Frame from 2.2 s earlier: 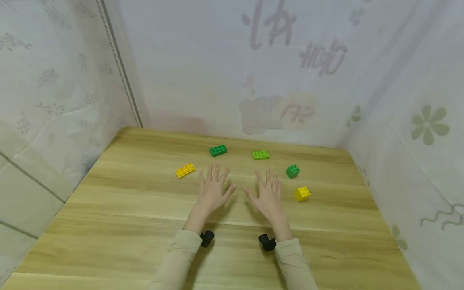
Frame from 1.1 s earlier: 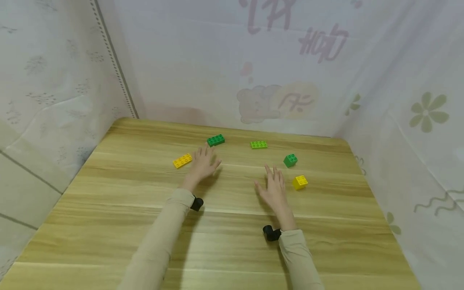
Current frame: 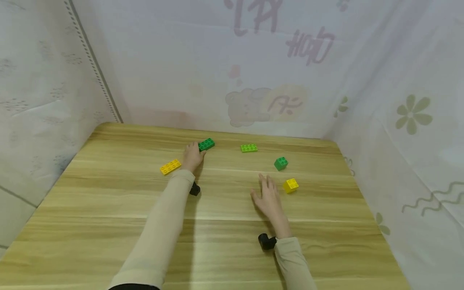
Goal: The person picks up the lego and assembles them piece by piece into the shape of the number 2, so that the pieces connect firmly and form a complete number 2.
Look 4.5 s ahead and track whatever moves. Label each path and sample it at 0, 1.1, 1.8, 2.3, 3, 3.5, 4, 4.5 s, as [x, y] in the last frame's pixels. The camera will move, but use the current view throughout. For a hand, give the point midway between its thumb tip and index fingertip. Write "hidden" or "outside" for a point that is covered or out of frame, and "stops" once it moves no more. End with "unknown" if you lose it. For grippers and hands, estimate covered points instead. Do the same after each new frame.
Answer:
dark green long lego brick: [207, 144] [209, 157] [215, 163] [219, 164] [225, 166] [228, 174] [226, 180] [226, 182]
yellow square lego brick: [291, 186] [290, 184] [283, 183] [274, 177] [268, 173] [264, 171] [260, 170] [258, 172]
left hand: [195, 147] [199, 158] [204, 165] [208, 166] [214, 167] [217, 176] [216, 182] [215, 183]
right hand: [250, 183] [285, 184] [278, 182] [268, 177] [263, 174] [258, 171] [254, 170] [252, 172]

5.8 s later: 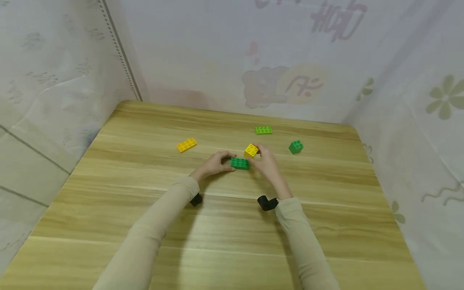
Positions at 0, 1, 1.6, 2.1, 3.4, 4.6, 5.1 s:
yellow square lego brick: [251, 151] [238, 156] [239, 157] [238, 158] stops
right hand: [244, 151] [230, 158] [231, 160] [232, 161] [232, 162] [242, 163] [247, 162]

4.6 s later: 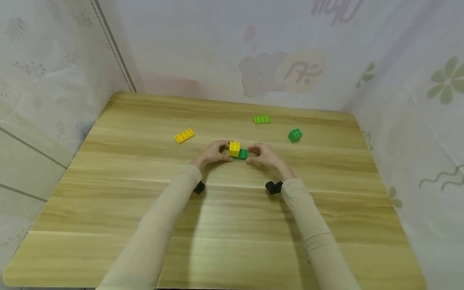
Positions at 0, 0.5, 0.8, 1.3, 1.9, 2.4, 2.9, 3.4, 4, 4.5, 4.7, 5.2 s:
lime green flat lego plate: [262, 119] [262, 119] [262, 119] [262, 119] [262, 119] [262, 119] [262, 119] [262, 119] [261, 121] [259, 125] [259, 128] [258, 135]
right hand: [241, 154] [246, 153] [247, 153] [253, 152] [256, 148] [256, 137] [256, 133] [257, 127] [259, 121] [257, 127] [257, 130] [257, 136]

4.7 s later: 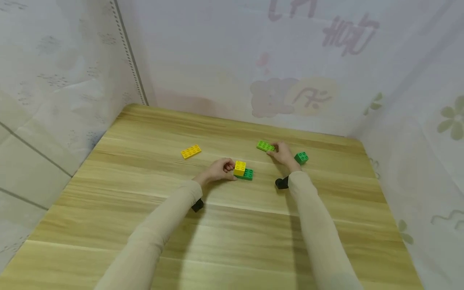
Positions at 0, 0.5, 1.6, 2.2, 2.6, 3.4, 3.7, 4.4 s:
lime green flat lego plate: [266, 147] [266, 153] [261, 162] [252, 161] [248, 163] stops
right hand: [264, 148] [264, 154] [258, 164] [251, 163] [246, 164] stops

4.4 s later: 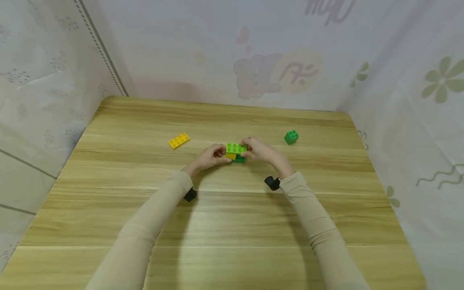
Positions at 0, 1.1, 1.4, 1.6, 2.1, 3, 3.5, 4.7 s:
green square lego brick: [291, 137] [291, 137] [291, 137] [291, 137] [292, 137] [292, 137] [274, 135] [249, 142]
right hand: [235, 152] [240, 150] [270, 140] [287, 137] [287, 137] [284, 138] [266, 136] [241, 142]

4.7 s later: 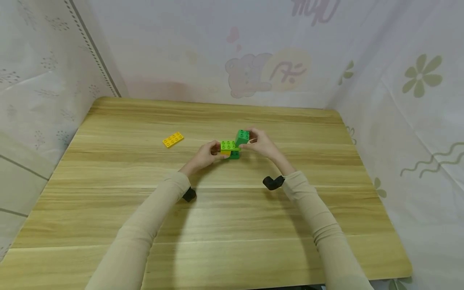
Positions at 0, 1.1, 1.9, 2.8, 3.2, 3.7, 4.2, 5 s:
right hand: [235, 139] [232, 142] [232, 143] [232, 144] [231, 146] stops

